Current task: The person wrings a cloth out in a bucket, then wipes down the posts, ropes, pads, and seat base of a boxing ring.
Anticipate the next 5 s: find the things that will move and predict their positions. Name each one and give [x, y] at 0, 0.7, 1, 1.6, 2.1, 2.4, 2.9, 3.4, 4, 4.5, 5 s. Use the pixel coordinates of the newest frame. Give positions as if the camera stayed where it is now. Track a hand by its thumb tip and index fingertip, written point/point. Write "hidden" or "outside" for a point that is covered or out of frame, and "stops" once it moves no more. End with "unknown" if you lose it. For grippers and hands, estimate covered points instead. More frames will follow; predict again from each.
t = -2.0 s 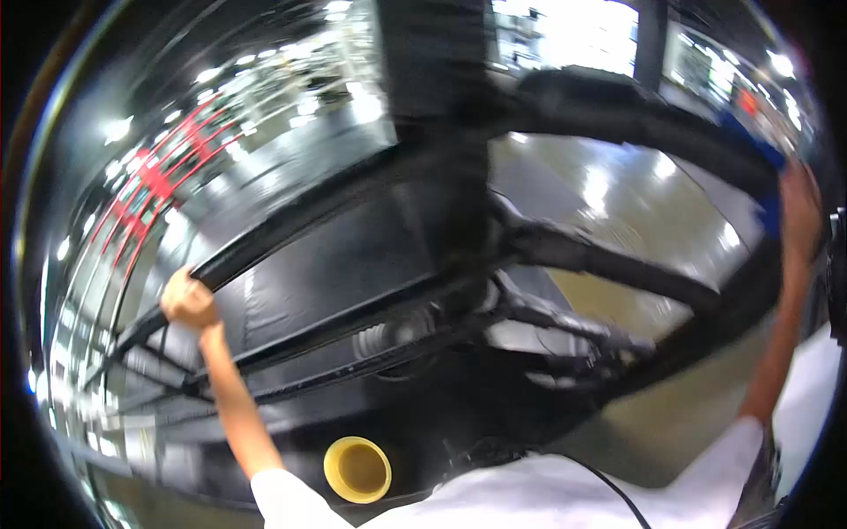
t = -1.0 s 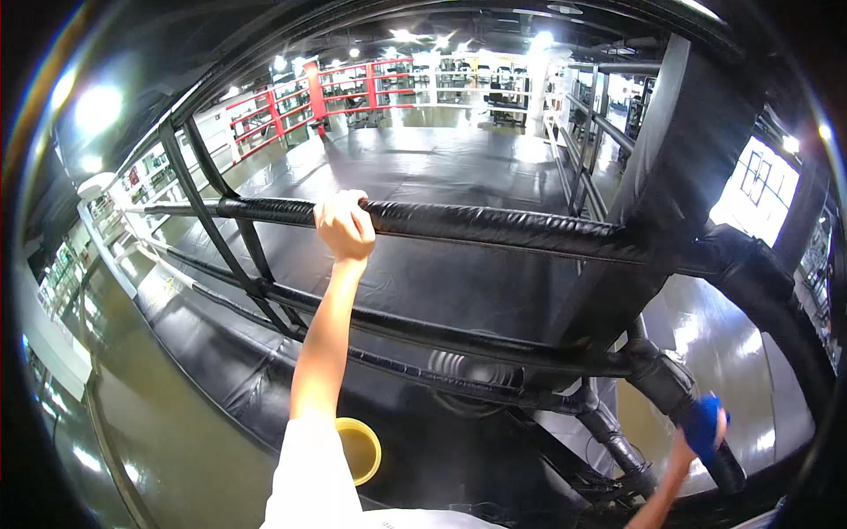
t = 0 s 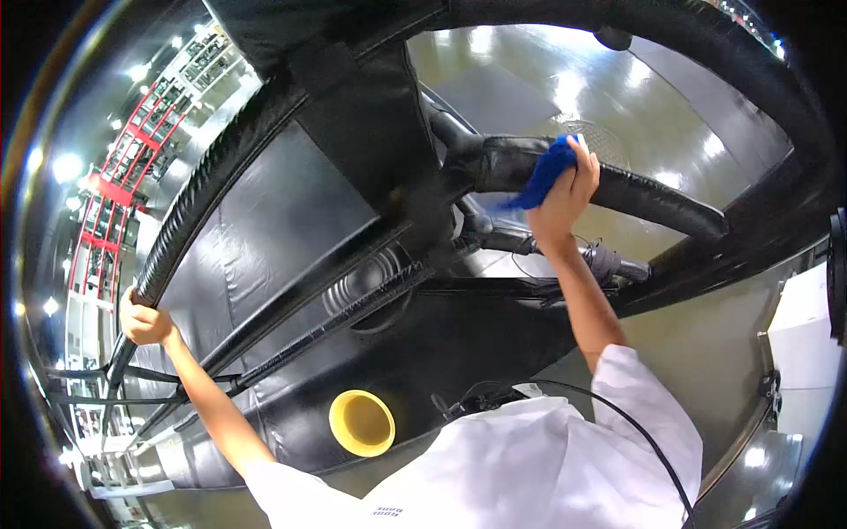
blue cloth: [545, 175] [412, 229] [483, 222] [516, 240] [483, 223] [495, 327] [553, 398] [436, 408] [361, 429] [376, 398] [382, 382]
round black ribbed seat: [368, 287] [368, 287] [368, 287] [368, 287] [368, 287] [368, 287] [366, 305] [393, 410] stops
left hand: [129, 302]/[132, 284] [122, 313]/[125, 294] [122, 306]/[125, 293] [118, 302]/[122, 292] [147, 336]/[126, 352] [364, 347]/[359, 350] [364, 345]/[363, 342] [385, 448]/[386, 438] [354, 436]/[356, 423] [352, 432]/[355, 419] [349, 430]/[355, 417]
right hand: [548, 167]/[561, 143] [422, 250]/[417, 239] [463, 240]/[483, 228] [525, 249]/[525, 234] [471, 242]/[464, 239] [517, 325]/[515, 323] [565, 402]/[568, 395] [440, 410]/[444, 390] [360, 445]/[350, 435] [363, 416]/[351, 393] [376, 384]/[363, 364]

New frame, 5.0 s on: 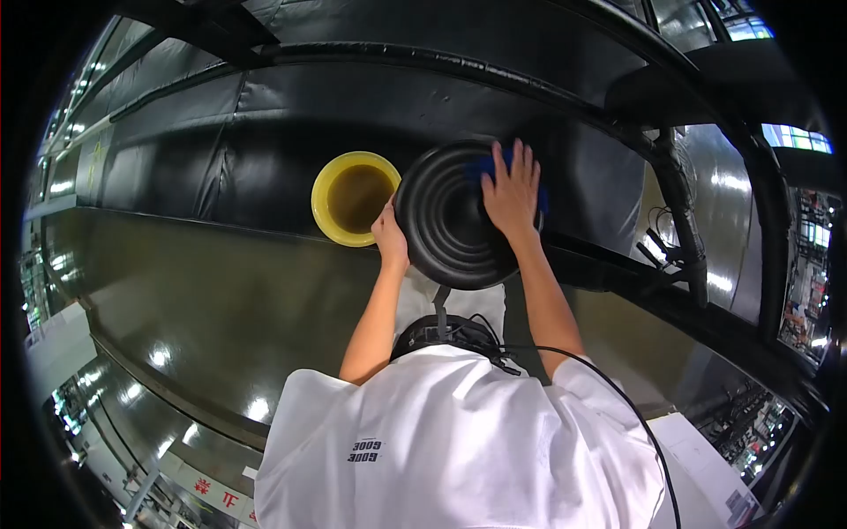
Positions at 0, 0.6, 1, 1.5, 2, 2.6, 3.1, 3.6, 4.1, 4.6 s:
blue cloth: [500, 181] [474, 258] [509, 156] [396, 176] [461, 248] [556, 219] [630, 245] [565, 264] hidden hidden
round black ribbed seat: [466, 214] [466, 208] [474, 213] [479, 212] [484, 211] [496, 187] [512, 165] [540, 121] [585, 95] [585, 95]
left hand: [386, 203]/[401, 192] [382, 188]/[395, 176] [420, 196]/[403, 173] [361, 213]/[345, 199] [455, 169]/[449, 137] [464, 138]/[464, 109] [453, 102]/[453, 91] [501, 137]/[512, 113] [610, 228]/[612, 220] unknown
right hand: [487, 176]/[500, 145] [476, 280]/[459, 253] [517, 151]/[508, 142] [386, 232]/[396, 223] [460, 294]/[444, 278] [566, 222]/[572, 203] [638, 256]/[642, 249] [588, 263]/[592, 255] [797, 432]/[804, 427] unknown

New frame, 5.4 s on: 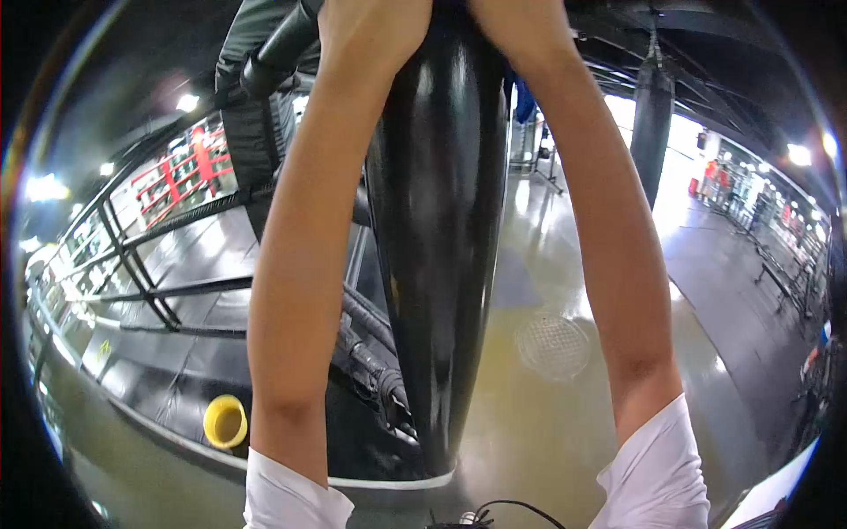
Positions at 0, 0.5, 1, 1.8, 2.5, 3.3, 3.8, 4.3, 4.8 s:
blue cloth: [523, 95] hidden hidden [439, 380] [455, 399] [452, 454] [457, 442] [436, 405] [454, 323]

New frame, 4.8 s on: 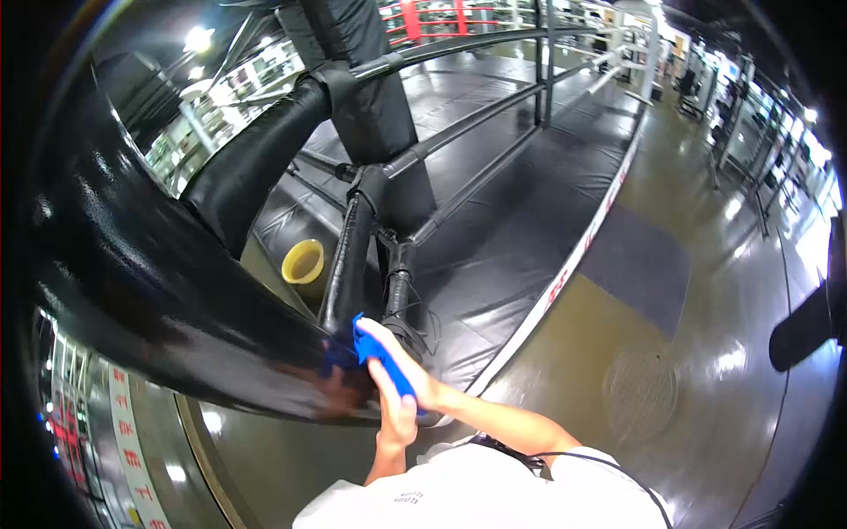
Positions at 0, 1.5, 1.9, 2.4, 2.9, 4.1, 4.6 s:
blue cloth: [381, 361] [420, 155] [432, 152] [421, 148] [464, 130] [493, 109] [513, 104]
left hand: [406, 400]/[371, 358] [377, 297]/[365, 294] [337, 241]/[334, 255] [345, 232]/[334, 245] [342, 235]/[331, 244] [355, 219]/[335, 239] unknown
right hand: [385, 363]/[366, 326] [385, 165]/[387, 156] [444, 136]/[446, 133] [426, 153]/[426, 142] [477, 129]/[465, 121] [502, 110]/[490, 98] unknown

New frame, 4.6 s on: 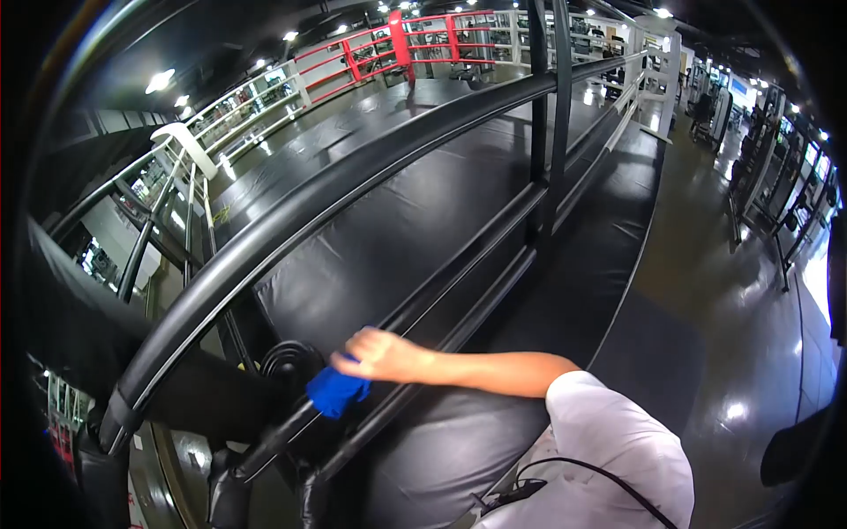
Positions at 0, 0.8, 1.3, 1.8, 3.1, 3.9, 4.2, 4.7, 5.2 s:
blue cloth: [479, 253] [537, 224] [525, 389] [502, 381] [560, 166] [500, 129] [507, 103] [310, 255] [173, 418]

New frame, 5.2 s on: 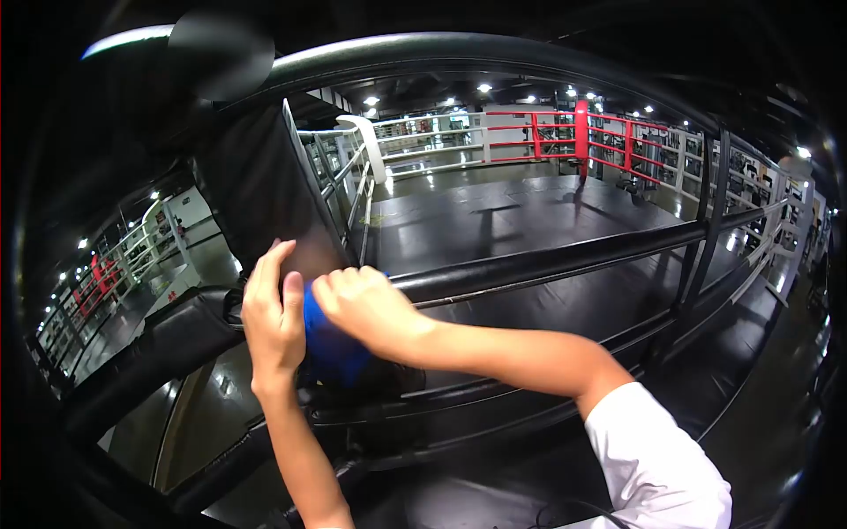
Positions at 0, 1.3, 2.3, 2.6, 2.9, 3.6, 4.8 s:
blue cloth: [331, 337] [645, 290] [350, 95] [564, 100] [698, 137] hidden [612, 380]
left hand: [290, 269]/[285, 246] [268, 290]/[269, 288] [269, 309]/[267, 297] [260, 310]/[257, 300] [240, 315]/[236, 305] [229, 301]/[236, 291] [246, 310]/[246, 303]
right hand: [349, 303]/[343, 292] [661, 273]/[636, 261] [403, 65]/[396, 53] [587, 74]/[585, 57] [695, 122]/[699, 110] [710, 156]/[692, 161] [611, 379]/[601, 368]

